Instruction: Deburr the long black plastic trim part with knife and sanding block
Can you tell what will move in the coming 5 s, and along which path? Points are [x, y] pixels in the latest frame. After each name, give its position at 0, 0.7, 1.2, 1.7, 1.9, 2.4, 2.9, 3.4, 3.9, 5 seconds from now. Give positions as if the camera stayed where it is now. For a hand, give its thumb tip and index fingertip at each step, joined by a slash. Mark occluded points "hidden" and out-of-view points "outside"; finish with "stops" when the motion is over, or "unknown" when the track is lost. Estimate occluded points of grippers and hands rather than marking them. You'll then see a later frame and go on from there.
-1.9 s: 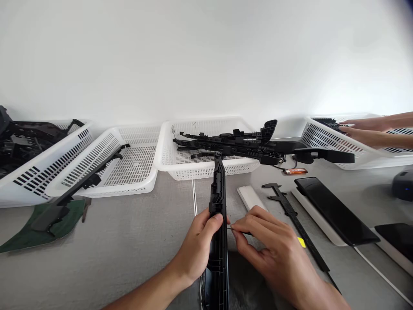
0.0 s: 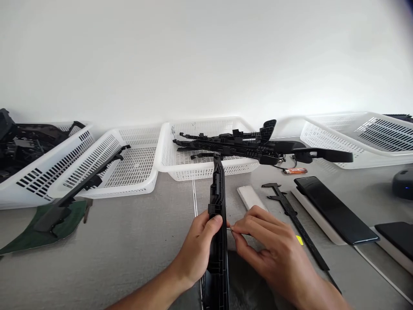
long black plastic trim part: [217, 238] [217, 238] [218, 238] [217, 238] [217, 234] [218, 228] [216, 233] [213, 230] [221, 231] [220, 228]
yellow utility knife: [265, 233] [264, 234] [265, 233] [268, 227] [273, 224] [276, 228] [256, 221] [249, 218] [252, 217] [254, 207]
left hand: [222, 212]/[225, 227] [221, 210]/[225, 227] [221, 212]/[225, 227] [218, 211]/[225, 226] [215, 210]/[223, 225] [213, 214]/[229, 229] [209, 208]/[223, 216] [204, 211]/[212, 201] [220, 217]/[224, 208] [219, 212]/[227, 212]
right hand: [238, 227]/[234, 240] [238, 227]/[233, 240] [238, 226]/[232, 237] [246, 219]/[243, 227] [254, 214]/[250, 219] [291, 225]/[298, 221] [241, 219]/[239, 204] [238, 218]/[227, 199] [242, 217]/[236, 208] [244, 208]/[241, 203]

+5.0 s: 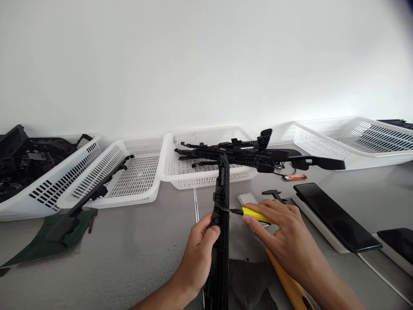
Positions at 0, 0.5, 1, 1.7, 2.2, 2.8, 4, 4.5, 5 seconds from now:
long black plastic trim part: [221, 237] [213, 232] [212, 234] [220, 235] [215, 233] [213, 232] stops
yellow utility knife: [254, 215] [250, 222] [248, 230] [255, 212] [249, 223] [248, 229] stops
left hand: [220, 221]/[228, 220] [207, 216]/[213, 211] [204, 216]/[208, 208] [210, 220]/[215, 212] [202, 220]/[203, 212] [200, 219]/[201, 210] [200, 217]/[202, 209] [200, 216]/[203, 207] [196, 213]/[197, 206]
right hand: [244, 216]/[241, 211] [238, 223]/[236, 219] [238, 232]/[234, 227] [247, 215]/[243, 206] [239, 225]/[236, 218] [238, 232]/[233, 226] [239, 233]/[236, 228] stops

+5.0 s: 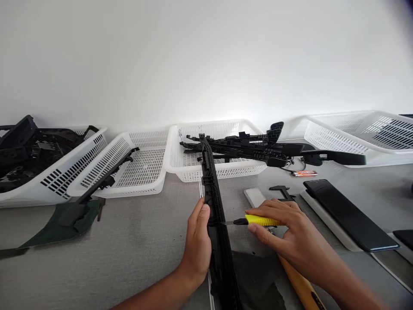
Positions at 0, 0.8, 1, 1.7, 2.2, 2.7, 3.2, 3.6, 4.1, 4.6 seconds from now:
long black plastic trim part: [216, 222] [221, 219] [221, 220] [223, 217] [222, 218] [222, 217] [220, 216] [220, 211] [224, 206] [224, 208]
yellow utility knife: [257, 220] [257, 214] [256, 218] [258, 214] [256, 226] [258, 219] [254, 237] [255, 224] [265, 210] [256, 221]
left hand: [201, 206]/[202, 199] [213, 204]/[221, 203] [212, 205]/[217, 205] [218, 204]/[223, 225] [216, 203]/[220, 224] [217, 205]/[221, 218] [216, 204]/[219, 216] [217, 203]/[227, 215] [223, 207]/[227, 226] [218, 205]/[227, 222]
right hand: [247, 223]/[243, 219] [247, 218]/[244, 208] [245, 221]/[243, 214] [249, 218]/[247, 210] [244, 225]/[245, 231] [247, 217]/[251, 223] [240, 240]/[247, 245] [242, 225]/[249, 229] [254, 208]/[256, 211] [244, 220]/[254, 225]

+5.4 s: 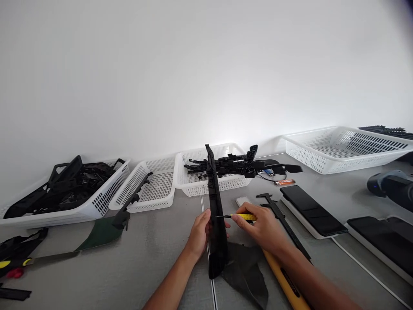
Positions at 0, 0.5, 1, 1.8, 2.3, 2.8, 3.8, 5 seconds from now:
long black plastic trim part: [216, 211] [218, 212] [214, 208] [212, 200] [212, 196] [207, 194] [200, 193] [196, 192]
yellow utility knife: [243, 217] [243, 216] [243, 214] [239, 210] [240, 205] [237, 208] [236, 217] [236, 225]
left hand: [212, 207]/[223, 211] [214, 207]/[225, 211] [210, 205]/[217, 213] [213, 207]/[217, 215] [213, 210]/[212, 224] [205, 206]/[202, 224] [199, 204]/[205, 219] [196, 203]/[203, 218]
right hand: [232, 214]/[240, 222] [232, 213]/[239, 221] [234, 211]/[241, 218] [236, 210]/[234, 211] [238, 206]/[233, 203] [235, 208]/[233, 208] [233, 217]/[233, 217] [237, 227]/[236, 226]

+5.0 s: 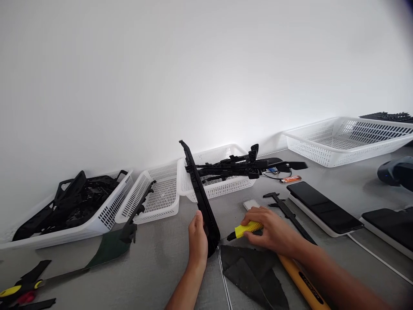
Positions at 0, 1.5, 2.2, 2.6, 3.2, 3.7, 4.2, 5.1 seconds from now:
long black plastic trim part: [201, 198] [198, 195] [193, 197] [194, 198] [186, 203] [184, 203] [177, 206] [202, 202]
yellow utility knife: [246, 229] [239, 218] [240, 217] [242, 219] [240, 219] [243, 219] [240, 219] [246, 232]
left hand: [202, 210]/[210, 225] [217, 214]/[213, 210] [216, 212]/[212, 208] [215, 212]/[213, 206] [214, 212]/[211, 211] [212, 212]/[208, 207] [212, 212]/[209, 210] [210, 212]/[213, 212]
right hand: [246, 231]/[245, 230] [238, 218]/[232, 217] [238, 215]/[233, 217] [239, 216]/[238, 224] [238, 218]/[234, 221] [240, 216]/[240, 224] [237, 218]/[236, 224] [236, 227]/[245, 237]

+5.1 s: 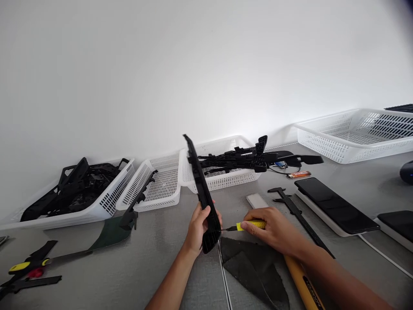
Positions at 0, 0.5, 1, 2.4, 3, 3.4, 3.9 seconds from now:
long black plastic trim part: [203, 193] [203, 180] [203, 178] [208, 179] stops
yellow utility knife: [247, 226] [247, 217] [248, 220] stops
right hand: [238, 220]/[245, 230] [238, 213]/[246, 221] [238, 219]/[252, 225] [239, 224]/[248, 224] stops

